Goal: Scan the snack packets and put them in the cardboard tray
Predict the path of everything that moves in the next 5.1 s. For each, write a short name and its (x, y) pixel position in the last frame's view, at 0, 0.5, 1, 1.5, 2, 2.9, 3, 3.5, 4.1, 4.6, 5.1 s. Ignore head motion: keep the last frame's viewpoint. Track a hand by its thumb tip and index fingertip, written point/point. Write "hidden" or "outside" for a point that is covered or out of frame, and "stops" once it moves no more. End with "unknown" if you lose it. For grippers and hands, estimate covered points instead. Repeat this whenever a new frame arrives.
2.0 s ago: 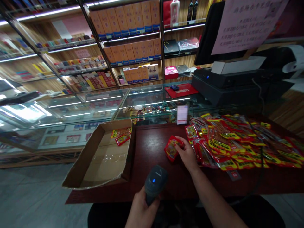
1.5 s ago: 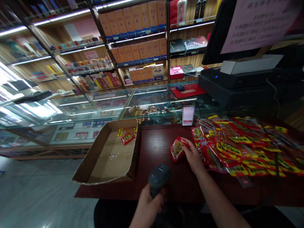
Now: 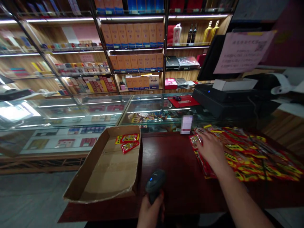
dark gray handheld barcode scanner: (155, 184) (157, 182) (156, 183) (159, 189) (162, 189) (151, 185) (150, 186) (154, 183) (154, 183) (154, 184) (158, 188)
long yellow-ended snack packet: (230, 138) (230, 138) (209, 148) (188, 159) (186, 161) (125, 137) (125, 138) (131, 136) stops
long yellow-ended snack packet: hidden hidden hidden hidden hidden hidden hidden hidden (222, 145) (228, 141) (182, 160)
left hand: (164, 191)/(162, 197) (166, 189)/(162, 194) (164, 190)/(161, 195) (167, 199)/(162, 206) (169, 201)/(165, 205) (160, 191)/(158, 201) (159, 191)/(157, 200) (162, 190)/(158, 197) (164, 190)/(159, 198) (162, 191)/(158, 198) (168, 199)/(162, 205)
right hand: (199, 140)/(198, 135) (227, 142)/(233, 141) unknown

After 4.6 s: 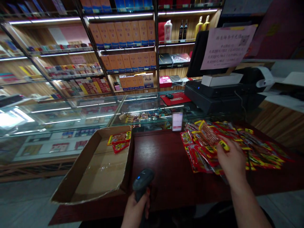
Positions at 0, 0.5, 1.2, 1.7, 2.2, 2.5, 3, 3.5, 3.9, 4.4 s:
dark gray handheld barcode scanner: (143, 182) (145, 187) (145, 186) (141, 185) (140, 186) (140, 184) (141, 183) (142, 184) (144, 184) (148, 187)
long yellow-ended snack packet: (212, 136) (171, 158) (171, 159) (126, 138) (115, 140) (109, 141) stops
long yellow-ended snack packet: hidden hidden hidden hidden hidden hidden (205, 138) (201, 140) (168, 159) (165, 161)
left hand: (149, 189)/(147, 196) (153, 196)/(149, 202) (154, 195)/(150, 201) (148, 191)/(147, 197) (147, 191)/(146, 199) (147, 190)/(146, 197) (148, 189)/(146, 196) (149, 190)/(147, 196) (151, 193)/(147, 201) (156, 194)/(152, 198)
right hand: (218, 144)/(216, 136) (180, 160)/(176, 153) (177, 161)/(174, 154) (129, 137)/(128, 131) unknown

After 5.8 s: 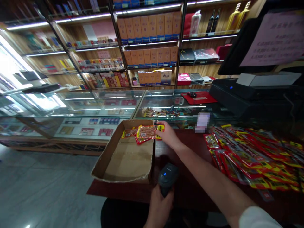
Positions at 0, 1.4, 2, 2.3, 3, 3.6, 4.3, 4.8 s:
dark gray handheld barcode scanner: (167, 178) (167, 175) (171, 177) (185, 189) (180, 184) (176, 180) (170, 180) (173, 176)
long yellow-ended snack packet: (150, 132) (134, 130) stops
slim clear snack packet: (229, 141) (228, 140) (194, 160) (192, 161) (190, 163) (193, 160) (132, 130) (132, 129)
left hand: (174, 188)/(172, 191) (176, 185)/(171, 193) (181, 190)/(174, 195) (193, 202)/(187, 203) unknown
right hand: (155, 131)/(157, 124) (234, 144)/(235, 142) (204, 169)/(200, 163) (206, 172)/(200, 164) (201, 175)/(197, 163) (204, 171)/(201, 162) (136, 126)/(136, 125) (232, 144)/(233, 139)

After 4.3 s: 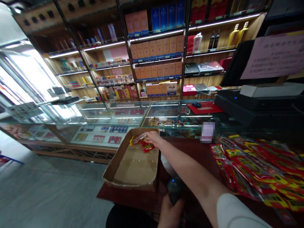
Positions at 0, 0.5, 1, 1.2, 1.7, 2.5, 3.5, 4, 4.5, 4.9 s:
dark gray handheld barcode scanner: (175, 189) (178, 185) (179, 184) (178, 185) (178, 185) (176, 181) (170, 180) (168, 183) (170, 181) (169, 180)
slim clear snack packet: hidden hidden (268, 163) (265, 164) (197, 175) (196, 176) (188, 157) (137, 143) (138, 147) (138, 147)
left hand: (185, 195)/(182, 200) (188, 194)/(182, 202) (189, 193)/(183, 202) (189, 193)/(183, 200) (187, 194)/(183, 200) (187, 190)/(179, 195) (178, 187)/(174, 194) (178, 189)/(174, 194) (177, 187)/(173, 194) (177, 186)/(173, 195)
right hand: (143, 133)/(143, 133) (240, 154)/(240, 150) (266, 162)/(258, 158) (252, 168)/(246, 158) (201, 184)/(203, 170) (204, 185)/(202, 172) (191, 163)/(191, 152) (138, 151)/(139, 139) (224, 167)/(217, 161) (257, 168)/(264, 164)

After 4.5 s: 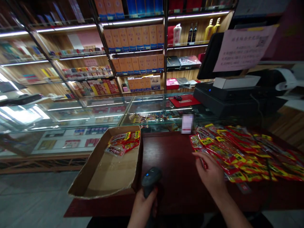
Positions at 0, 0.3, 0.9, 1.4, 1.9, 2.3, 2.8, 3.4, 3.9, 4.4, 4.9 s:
dark gray handheld barcode scanner: (151, 181) (149, 180) (151, 181) (156, 188) (163, 195) (164, 195) (156, 189) (154, 192) (155, 188) stops
small red snack packet: hidden (227, 155) (201, 160) (186, 159) (179, 160) (178, 159) (164, 154) (116, 148) stops
wide red and yellow spicy strip packet: hidden hidden (226, 152) (226, 152) (226, 152) (226, 152) (226, 152) (226, 152) (226, 152) (226, 152) (222, 145)
left hand: (157, 186)/(154, 193) (157, 186)/(153, 195) (160, 187)/(155, 196) (169, 197)/(162, 202) (171, 206)/(166, 205) (169, 208)/(167, 213) (164, 197)/(161, 200) (163, 196)/(161, 202) (163, 195)/(160, 205) stops
right hand: (198, 158)/(193, 153) (225, 153)/(230, 149) (208, 165)/(210, 161) (188, 164)/(187, 163) (184, 166)/(181, 165) (183, 165)/(180, 163) (167, 158)/(165, 152) (117, 148)/(114, 147) (187, 149)/(182, 144) (221, 153)/(225, 151) (229, 151)/(229, 144)

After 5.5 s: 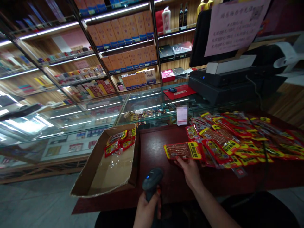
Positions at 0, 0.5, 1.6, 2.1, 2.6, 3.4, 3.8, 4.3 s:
dark gray handheld barcode scanner: (152, 182) (157, 182) (155, 180) (151, 193) (150, 193) (155, 179) (154, 182) (162, 184)
wide red and yellow spicy strip packet: (182, 151) (182, 150) (162, 146) (121, 148) (111, 162) stops
small red snack packet: (215, 151) (215, 151) (215, 151) (215, 151) (215, 151) (212, 148) (177, 151) (176, 151)
left hand: (159, 189)/(158, 193) (168, 188)/(165, 196) (162, 185)/(162, 189) (160, 187)/(159, 187) (161, 186)/(160, 191) (162, 185)/(161, 187) (163, 188)/(161, 190) (171, 194)/(166, 198)
right hand: (176, 156)/(179, 154) (182, 154)/(181, 154) (156, 155)/(159, 155) (115, 157)/(114, 154) (99, 174)/(101, 168) (214, 152)/(219, 147) (179, 154)/(180, 150) (179, 154)/(179, 150)

